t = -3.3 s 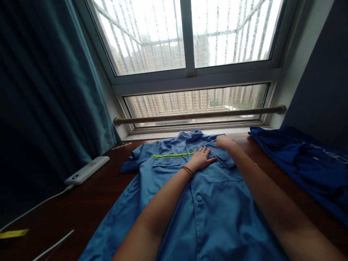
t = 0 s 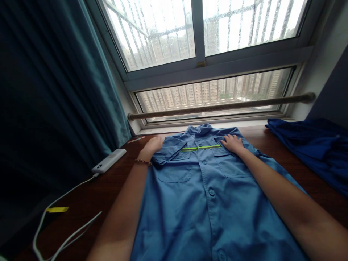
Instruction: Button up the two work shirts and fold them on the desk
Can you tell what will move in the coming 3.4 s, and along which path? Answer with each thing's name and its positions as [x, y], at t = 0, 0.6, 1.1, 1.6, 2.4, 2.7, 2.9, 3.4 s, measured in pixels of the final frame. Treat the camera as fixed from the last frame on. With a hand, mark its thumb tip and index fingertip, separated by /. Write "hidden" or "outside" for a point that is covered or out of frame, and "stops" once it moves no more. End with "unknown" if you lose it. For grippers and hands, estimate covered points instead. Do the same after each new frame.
light blue work shirt with neon stripe: [210, 188] [210, 189] [209, 190] [209, 190] [210, 186] [212, 180] [216, 180] [223, 228]
left hand: [168, 143]/[167, 141] [177, 144]/[174, 143] [162, 149]/[158, 150] [164, 148]/[163, 147] [170, 139]/[169, 137] [170, 126]/[170, 124] [165, 122]/[165, 116] [154, 225]/[151, 193]

